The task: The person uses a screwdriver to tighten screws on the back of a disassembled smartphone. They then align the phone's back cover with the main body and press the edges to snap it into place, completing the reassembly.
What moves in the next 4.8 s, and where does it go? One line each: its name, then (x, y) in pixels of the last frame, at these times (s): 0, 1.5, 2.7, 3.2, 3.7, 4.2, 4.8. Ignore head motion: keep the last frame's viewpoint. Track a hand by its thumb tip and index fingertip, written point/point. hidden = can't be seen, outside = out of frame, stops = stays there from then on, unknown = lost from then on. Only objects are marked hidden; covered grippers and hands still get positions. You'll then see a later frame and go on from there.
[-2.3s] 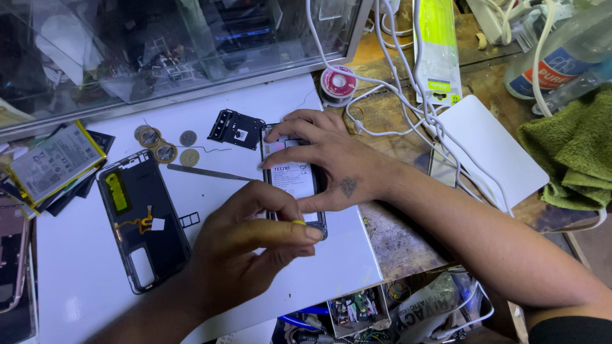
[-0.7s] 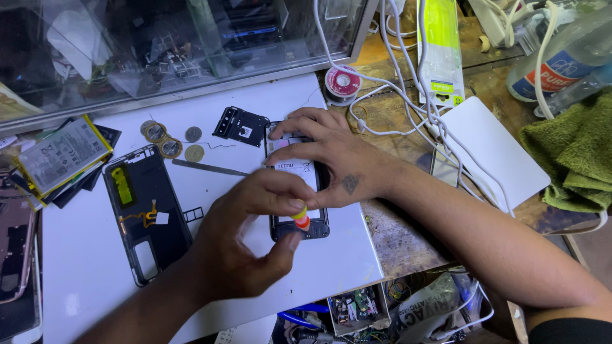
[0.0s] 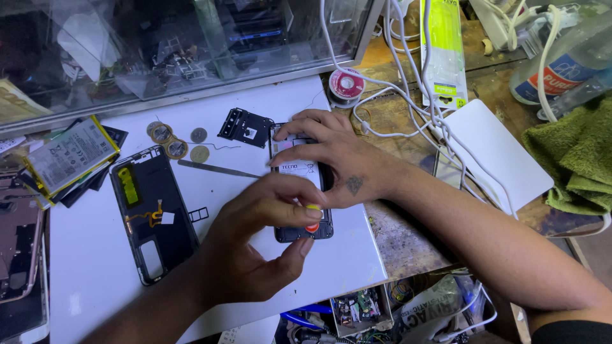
orange and yellow screwdriver: (313, 218) (311, 212) (197, 145) (156, 115) (164, 130) (163, 130) (172, 134)
open smartphone body with white battery: (300, 177) (301, 180) (301, 183) (295, 192) (297, 193) (303, 192) (309, 200)
left hand: (307, 240)/(305, 223) (316, 241)/(308, 223) (218, 163)/(179, 134) (172, 123)/(145, 78) (178, 127)/(168, 96) (177, 127)/(165, 91) (201, 145)/(185, 128)
right hand: (304, 205)/(274, 165) (304, 209)/(275, 167) (300, 217)/(275, 168) (301, 196)/(280, 157) (302, 196)/(281, 139) (305, 192)/(284, 131) (299, 170)/(287, 123)

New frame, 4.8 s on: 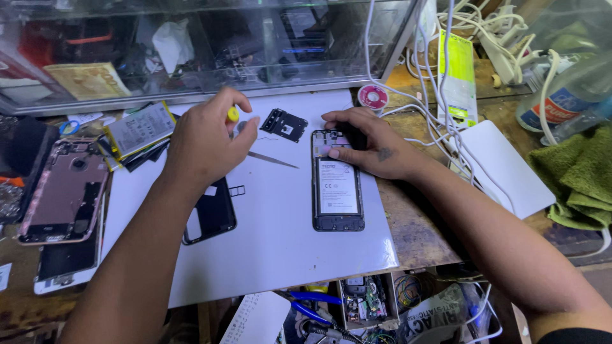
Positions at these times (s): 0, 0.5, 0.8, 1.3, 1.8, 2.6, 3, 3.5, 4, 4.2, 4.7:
orange and yellow screwdriver: (232, 116) (251, 138) (252, 127) (198, 98) (207, 103) (213, 140) (194, 274) (167, 285) (168, 285) (183, 277) (153, 135)
black phone back cover with orange flex cable: (209, 203) (209, 203) (209, 203) (209, 203) (209, 203) (209, 203) (191, 196) (169, 198) (162, 208) (178, 211) (177, 208)
left hand: (254, 126)/(243, 113) (269, 147)/(261, 142) (266, 125)/(261, 124) (215, 83)/(211, 78) (227, 100)/(222, 90) (235, 152)/(226, 138) (209, 256)/(202, 245) (167, 272)/(170, 251) (169, 286)/(174, 263) (183, 279)/(188, 260) (174, 146)/(174, 125)
right hand: (330, 155)/(324, 117) (334, 171)/(323, 128) (333, 181)/(320, 130) (326, 208)/(315, 175) (323, 199)/(319, 176) (329, 174)/(327, 176) (349, 121)/(342, 106) (355, 117)/(348, 95) (352, 119)/(341, 99) (349, 122)/(335, 111) (339, 139)/(322, 145)

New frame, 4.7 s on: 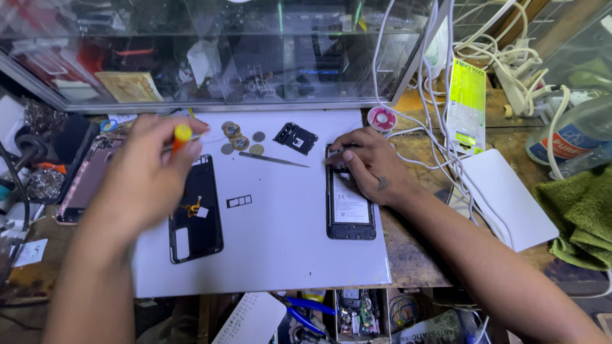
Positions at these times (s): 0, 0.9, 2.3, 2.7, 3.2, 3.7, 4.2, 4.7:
orange and yellow screwdriver: (181, 138) (211, 120) (304, 194) stops
open smartphone body with white battery: (350, 192) (335, 201) (329, 185) stops
left hand: (197, 150)/(200, 131) (210, 103)/(209, 91) (310, 199)/(306, 187) (309, 198)/(305, 186) (309, 197)/(304, 185) (313, 192)/(307, 183) stops
right hand: (347, 156)/(332, 160) (343, 166)/(323, 167) (334, 197)/(314, 158) (329, 203)/(312, 154) (341, 215)/(309, 178) stops

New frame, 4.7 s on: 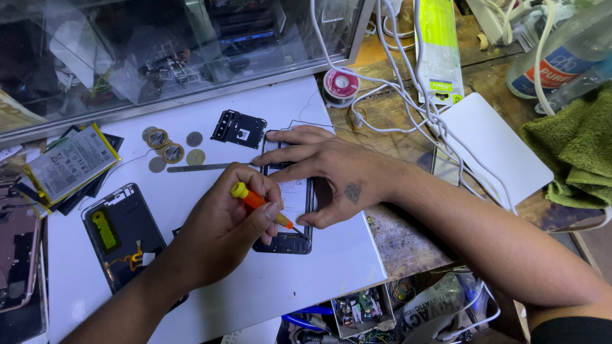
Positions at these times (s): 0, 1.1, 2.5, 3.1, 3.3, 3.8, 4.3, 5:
orange and yellow screwdriver: (265, 208) (265, 209) (267, 219) (265, 214) (267, 213) (253, 197) (243, 194) (264, 212)
left hand: (273, 208)/(263, 198) (273, 209)/(262, 200) (280, 224)/(265, 211) (277, 219)/(263, 208) (279, 217)/(265, 209) (259, 196)/(249, 186) (252, 186)/(242, 179) (276, 217)/(263, 198)
right hand: (313, 226)/(263, 188) (312, 227)/(263, 187) (312, 227)/(263, 185) (320, 235)/(262, 189) (316, 250)/(261, 188) (312, 249)/(258, 182) (307, 251)/(258, 183) (318, 252)/(260, 191)

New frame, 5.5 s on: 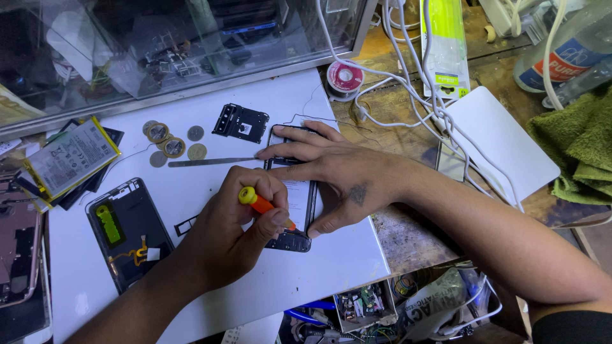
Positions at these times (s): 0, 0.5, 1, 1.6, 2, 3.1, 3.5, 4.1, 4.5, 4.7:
orange and yellow screwdriver: (269, 210) (271, 214) (284, 222) (320, 227) (303, 226) (295, 216) (298, 217) (303, 220) (298, 213) (294, 220)
left hand: (282, 213)/(269, 197) (287, 223)/(276, 201) (294, 243)/(300, 183) (331, 260)/(361, 248) (312, 260)/(320, 241) (303, 231)/(310, 213) (312, 252)/(315, 222) (307, 243)/(299, 222) (304, 240)/(294, 221) (299, 238)/(291, 222)
right hand: (322, 244)/(262, 182) (320, 243)/(263, 179) (323, 238)/(263, 181) (319, 219)/(266, 179) (299, 205)/(270, 177) (288, 186)/(271, 164) (265, 167)/(270, 143) stops

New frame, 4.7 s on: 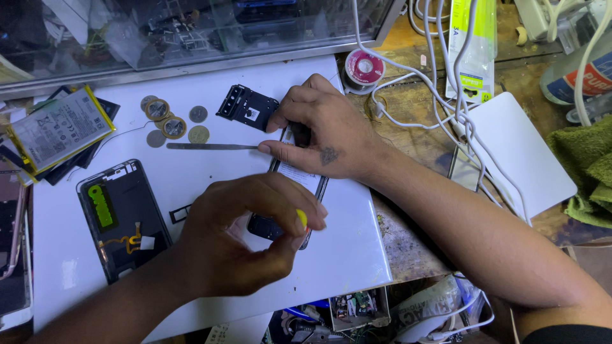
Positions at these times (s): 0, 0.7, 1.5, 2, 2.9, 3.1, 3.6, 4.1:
orange and yellow screwdriver: (300, 220) (310, 214) (317, 219) (314, 229) (320, 231) (297, 228) (315, 226) (321, 227)
left hand: (303, 239)/(298, 223) (309, 238)/(305, 222) (311, 239)/(307, 221) (313, 247)/(309, 229) (316, 255)/(310, 241) (310, 243)/(306, 230) (315, 253)/(308, 239) (312, 248)/(314, 239)

